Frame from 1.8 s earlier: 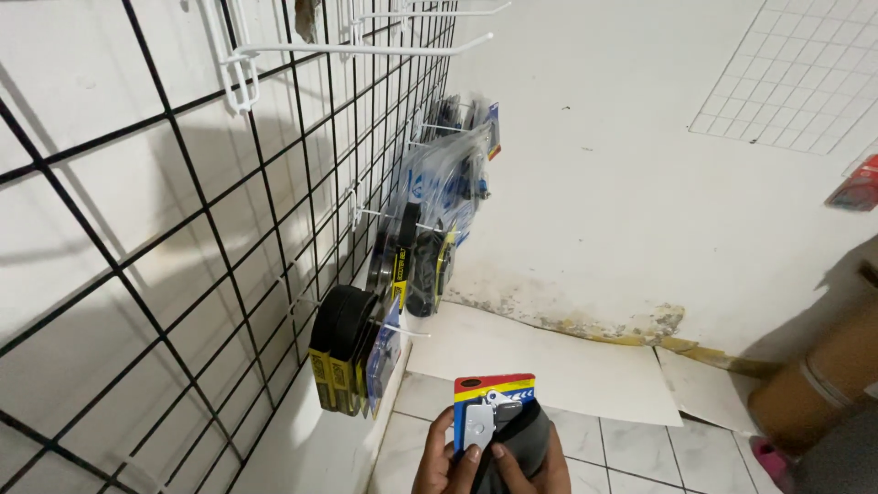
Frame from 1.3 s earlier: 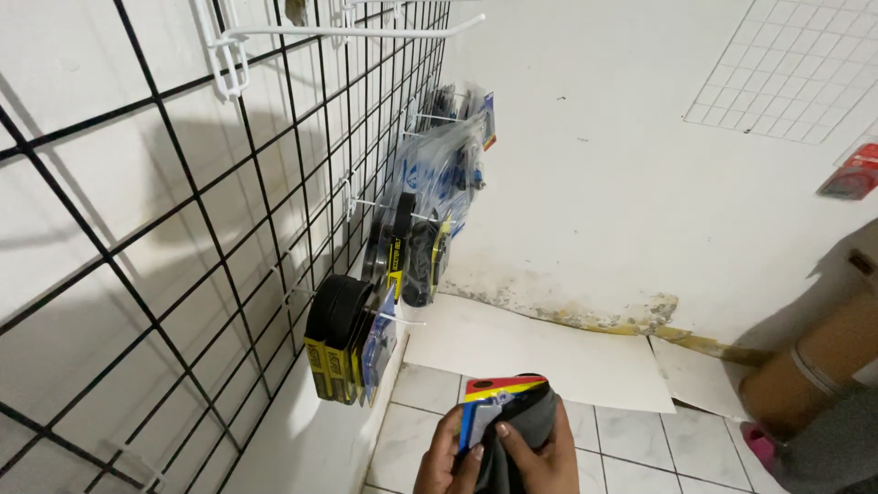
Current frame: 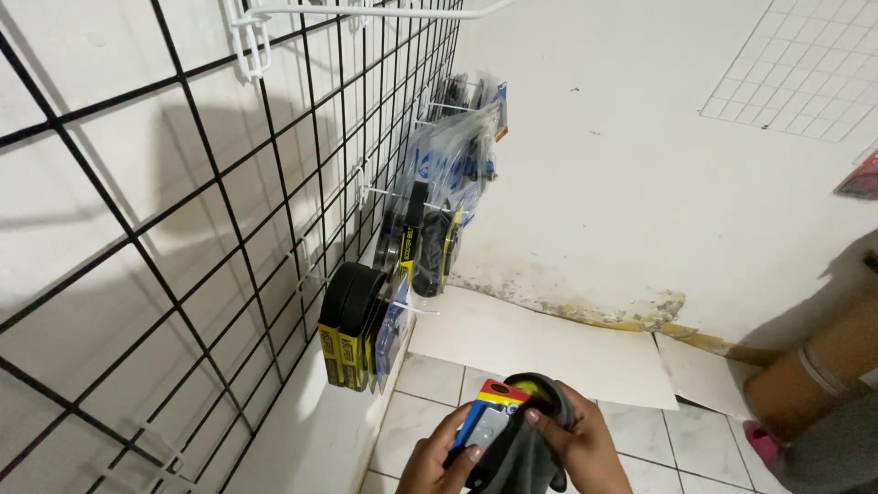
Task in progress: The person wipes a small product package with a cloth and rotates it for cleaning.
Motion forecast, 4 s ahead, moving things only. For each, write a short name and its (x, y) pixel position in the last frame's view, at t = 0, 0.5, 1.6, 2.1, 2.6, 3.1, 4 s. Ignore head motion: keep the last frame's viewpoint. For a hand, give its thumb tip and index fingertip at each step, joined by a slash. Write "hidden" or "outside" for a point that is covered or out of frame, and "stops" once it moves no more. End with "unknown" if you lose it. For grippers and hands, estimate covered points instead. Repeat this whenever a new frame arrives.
blue carded brake pad package: (488, 425) (486, 460) (486, 441) (486, 448) (481, 439) (487, 447) (489, 441)
gray and yellow cloth: (527, 440) (527, 455) (529, 455) (530, 458) (519, 459) (529, 459) (531, 456)
left hand: (472, 457)/(480, 407) (478, 475)/(501, 429) (477, 467)/(494, 421) (477, 468)/(494, 420) (468, 467)/(489, 420) (476, 471)/(496, 423) (473, 458)/(480, 413)
right hand: (527, 416)/(524, 395) (513, 444)/(522, 424) (521, 433)/(515, 416) (523, 433)/(521, 421) (522, 420)/(512, 416) (524, 430)/(521, 417) (526, 436)/(523, 415)

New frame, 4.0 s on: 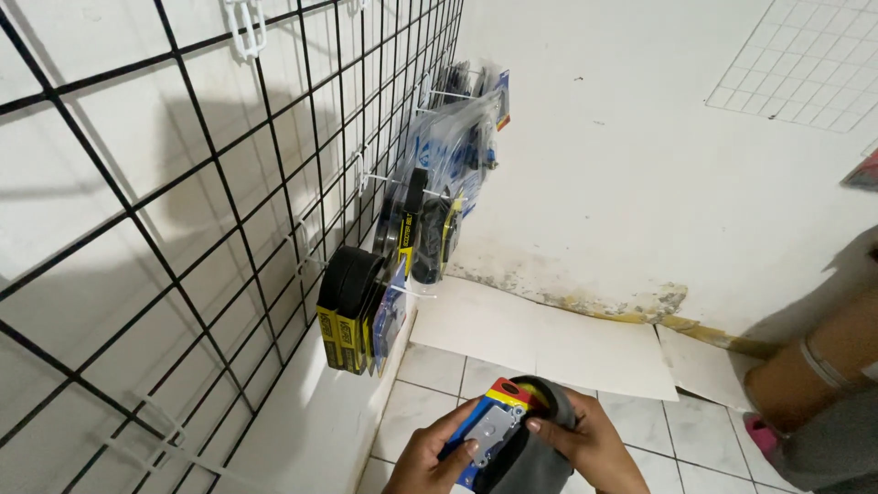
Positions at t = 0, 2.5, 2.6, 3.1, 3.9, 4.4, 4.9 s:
blue carded brake pad package: (490, 429) (495, 395) (498, 404) (499, 408) (501, 408) (501, 413) (500, 418)
gray and yellow cloth: (532, 445) (525, 424) (526, 427) (529, 430) (529, 430) (539, 430) (546, 421)
left hand: (474, 446)/(482, 402) (475, 432)/(468, 385) (483, 437)/(472, 390) (487, 444)/(477, 396) (490, 446)/(481, 398) (493, 451)/(478, 407) (496, 455)/(482, 411)
right hand: (527, 425)/(524, 404) (505, 443)/(530, 396) (507, 439)/(529, 393) (513, 441)/(528, 398) (515, 444)/(532, 395) (522, 435)/(536, 395) (529, 430)/(546, 384)

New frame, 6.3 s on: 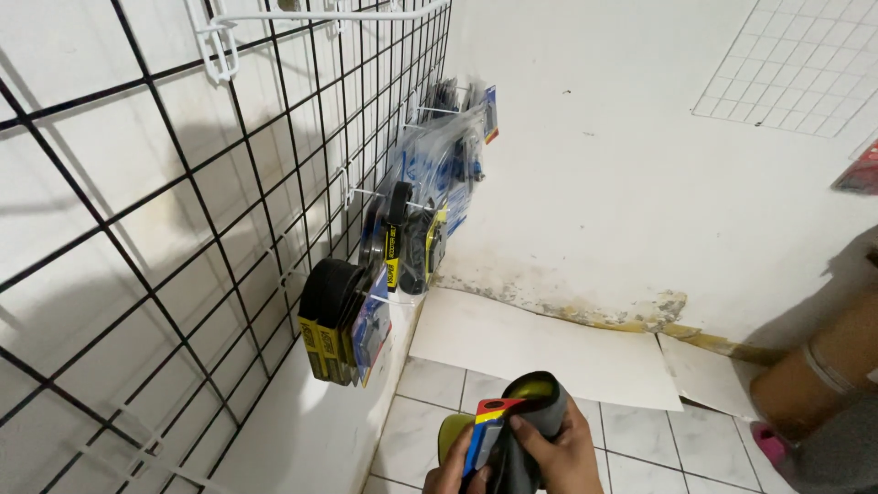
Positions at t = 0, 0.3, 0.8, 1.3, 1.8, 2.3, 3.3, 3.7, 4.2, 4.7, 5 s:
blue carded brake pad package: (486, 438) (486, 428) (491, 422) (488, 415) (491, 414) (488, 429) (488, 411) (492, 415) (494, 392) (484, 406) (483, 409)
gray and yellow cloth: (528, 431) (523, 437) (527, 438) (525, 433) (526, 436) (527, 434) (529, 439) (526, 446) (499, 454) (502, 462) (500, 464)
left hand: (482, 477)/(473, 428) (478, 465)/(476, 417) (480, 461)/(473, 411) (478, 455)/(472, 405) (481, 452)/(472, 403) (478, 468)/(478, 420) (472, 439)/(468, 391) (472, 445)/(469, 397) (459, 418)/(435, 360) (463, 435)/(443, 367) (463, 435)/(439, 369)
right hand: (516, 426)/(523, 397) (525, 422)/(524, 397) (528, 426)/(528, 411) (510, 436)/(531, 398) (509, 445)/(532, 393) (522, 420)/(523, 403) (530, 420)/(529, 402) (534, 427)/(535, 407) (532, 426)/(528, 427) stops

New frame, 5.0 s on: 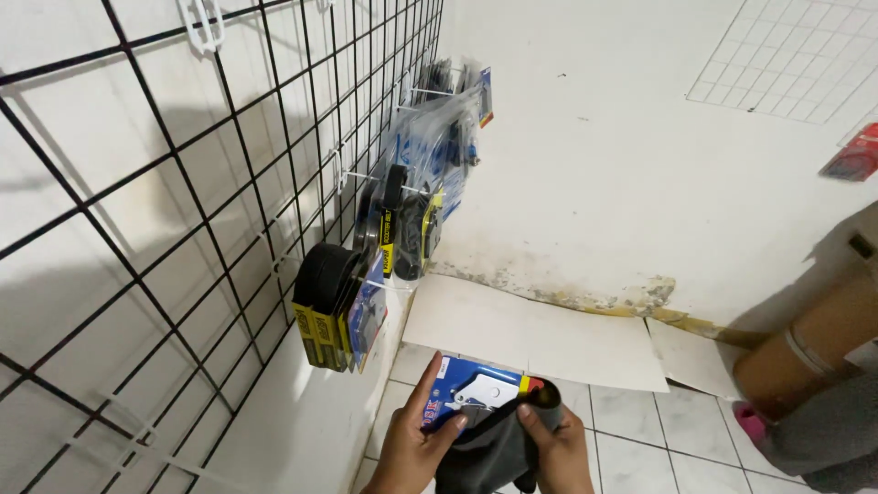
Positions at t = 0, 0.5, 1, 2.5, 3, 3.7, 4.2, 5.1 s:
blue carded brake pad package: (480, 394) (474, 405) (468, 378) (485, 431) (476, 448) (462, 469) (458, 467) (475, 424)
gray and yellow cloth: (497, 447) (503, 445) (484, 440) (518, 455) (515, 463) (510, 472) (506, 461) (509, 448)
left hand: (461, 420)/(438, 355) (453, 434)/(446, 359) (456, 405)/(413, 344) (469, 465)/(459, 389) (466, 492)/(472, 413) outside/(486, 422) (473, 476)/(456, 388) (465, 462)/(456, 380)
right hand: (526, 410)/(522, 411) (515, 433)/(515, 416) (496, 428)/(498, 415) (533, 426)/(525, 427) (514, 429)/(512, 416) (497, 448)/(498, 439) (490, 429)/(496, 422) (511, 414)/(507, 401)

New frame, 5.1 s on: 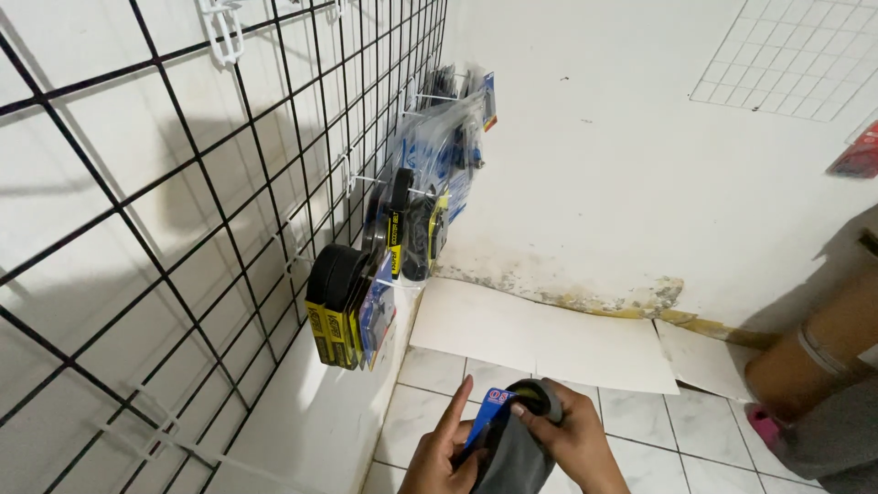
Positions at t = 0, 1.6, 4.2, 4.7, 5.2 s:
blue carded brake pad package: (484, 420) (471, 449) hidden (474, 381) (493, 400)
gray and yellow cloth: (519, 445) (516, 448) hidden hidden (543, 395)
left hand: (475, 458)/(465, 377) (472, 468)/(493, 407) unknown
right hand: (520, 410)/(515, 398) (505, 428)/(506, 418) unknown

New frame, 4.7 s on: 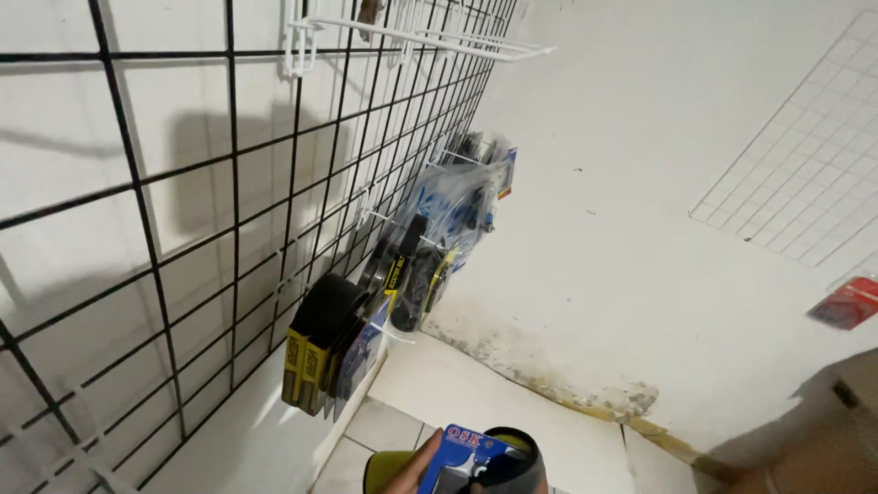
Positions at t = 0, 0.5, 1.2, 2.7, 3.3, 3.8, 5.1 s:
blue carded brake pad package: (460, 467) outside (464, 481) outside outside outside outside
left hand: outside/(449, 441) outside/(465, 462) outside/(445, 441) outside/(448, 448) outside/(469, 480) outside/(465, 483) outside/(437, 442)

